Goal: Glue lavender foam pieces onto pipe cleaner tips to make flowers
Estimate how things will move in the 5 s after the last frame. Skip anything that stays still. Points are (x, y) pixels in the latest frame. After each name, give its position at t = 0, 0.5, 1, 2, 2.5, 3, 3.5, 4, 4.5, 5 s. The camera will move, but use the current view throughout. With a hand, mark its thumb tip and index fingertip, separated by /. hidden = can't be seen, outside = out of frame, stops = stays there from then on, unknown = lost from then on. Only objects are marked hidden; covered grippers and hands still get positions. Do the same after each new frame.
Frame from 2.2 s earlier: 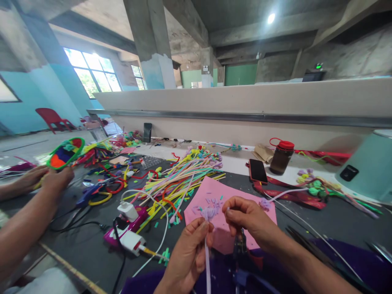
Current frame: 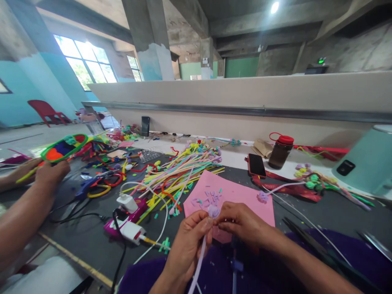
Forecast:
lavender pipe cleaner flower with stem: (213, 212) (215, 211) (225, 225) (220, 228) (224, 219) (225, 220) (211, 209) (216, 209) (225, 219) (224, 219)
left hand: (213, 218)/(210, 225) (215, 218)/(213, 226) (227, 229)/(224, 240) (224, 227)/(225, 236) (217, 219)/(221, 236) (223, 226)/(220, 231) (210, 213)/(214, 221) (214, 217)/(215, 225) (222, 226)/(219, 236) (222, 227)/(220, 229)
right hand: (220, 226)/(213, 227) (223, 214)/(219, 218) (226, 231)/(219, 221) (223, 224)/(221, 224) (224, 216)/(222, 214) (229, 202)/(218, 201) (218, 213)/(216, 214) (217, 224)/(213, 218) (232, 231)/(219, 213) (228, 227)/(221, 217)

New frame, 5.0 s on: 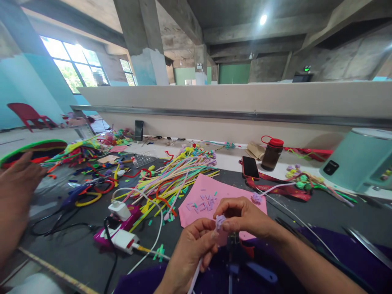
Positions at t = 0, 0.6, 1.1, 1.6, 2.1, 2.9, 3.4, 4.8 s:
lavender pipe cleaner flower with stem: (220, 222) (206, 213) (210, 213) (217, 223) stops
left hand: (217, 230)/(215, 233) (203, 217)/(208, 227) (206, 221)/(211, 231) (213, 228)/(215, 243) (212, 227)/(215, 242) (217, 230)/(213, 228) (216, 229)/(214, 232) (209, 222)/(218, 238)
right hand: (223, 230)/(217, 221) (213, 225)/(211, 226) (220, 210)/(217, 209) (221, 222)/(212, 213) (222, 229)/(212, 218) (219, 229)/(212, 219) (217, 229)/(210, 219) (219, 229)/(211, 222)

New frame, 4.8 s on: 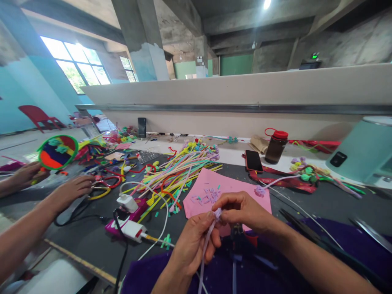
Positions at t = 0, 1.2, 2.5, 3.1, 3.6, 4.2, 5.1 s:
left hand: (212, 213)/(221, 228) (219, 218)/(216, 221) (219, 220)/(222, 231) (224, 223)/(220, 222) (223, 221)/(222, 229) (219, 224)/(220, 234) (226, 226)/(225, 235)
right hand: (221, 219)/(213, 212) (222, 214)/(215, 210) (221, 227)/(214, 216) (224, 220)/(217, 214) (222, 223)/(218, 217) (220, 224)/(216, 217) (219, 209)/(213, 207)

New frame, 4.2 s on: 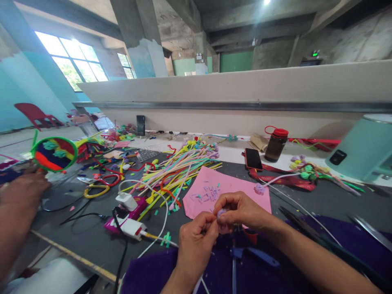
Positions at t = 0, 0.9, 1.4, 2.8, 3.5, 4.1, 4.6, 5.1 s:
lavender pipe cleaner flower with stem: (221, 215) (218, 210) (215, 203) (219, 203) (215, 206) (215, 201) stops
left hand: (218, 222)/(220, 232) (226, 224)/(225, 233) (218, 217)/(223, 224) (222, 219)/(221, 228) (216, 212)/(222, 220) (219, 215)/(224, 221) stops
right hand: (220, 222)/(216, 216) (219, 207)/(213, 205) (218, 213)/(216, 215) (216, 212)/(217, 216) (218, 206)/(216, 213) (218, 208)/(222, 213) (217, 209)/(220, 216) (217, 206)/(217, 216)

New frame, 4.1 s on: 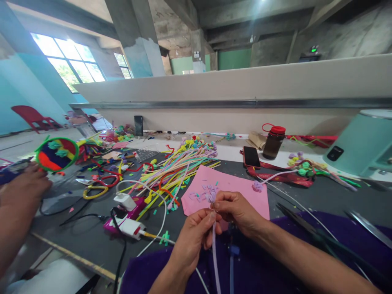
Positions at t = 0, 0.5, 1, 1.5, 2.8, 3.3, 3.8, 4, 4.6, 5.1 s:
lavender pipe cleaner flower with stem: (212, 199) (210, 201) (210, 199) (210, 201) (204, 211) (209, 206) (208, 211) (208, 209) (204, 216) (203, 217)
left hand: (215, 213)/(221, 218) (216, 215)/(219, 220) (214, 214)/(220, 220) (217, 216)/(221, 228) (208, 213)/(199, 200) (195, 206)/(198, 200) (200, 208)/(201, 200) (212, 218)/(206, 203) (210, 224)/(207, 216) (208, 223)/(207, 218)
right hand: (215, 206)/(218, 211) (213, 207)/(216, 214) (213, 204)/(214, 214) (211, 209)/(216, 215) (209, 218)/(209, 224) (214, 218)/(218, 221) (213, 220)/(219, 224) (210, 216)/(213, 221) (210, 223)/(204, 224) (208, 221)/(204, 224)

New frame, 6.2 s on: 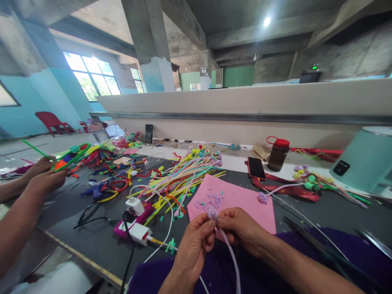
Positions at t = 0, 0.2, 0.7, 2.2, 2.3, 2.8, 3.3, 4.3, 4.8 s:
lavender pipe cleaner flower with stem: (212, 214) (210, 212) (211, 213) (205, 217) (204, 217) (208, 211) (207, 215) (219, 223) (218, 222)
left hand: (216, 221)/(216, 219) (214, 218)/(213, 219) (216, 222)/(218, 221) (211, 221)/(210, 226) (210, 221)/(210, 225) (211, 218)/(213, 228) (213, 221)/(213, 225) (219, 233)/(219, 237) (218, 229)/(217, 234)
right hand: (216, 220)/(225, 231) (214, 225)/(221, 230) (217, 224)/(223, 233) (210, 229)/(216, 239) (210, 231)/(214, 235) (214, 223)/(220, 234) (212, 228)/(219, 238) (220, 237)/(213, 219) (220, 236)/(212, 214)

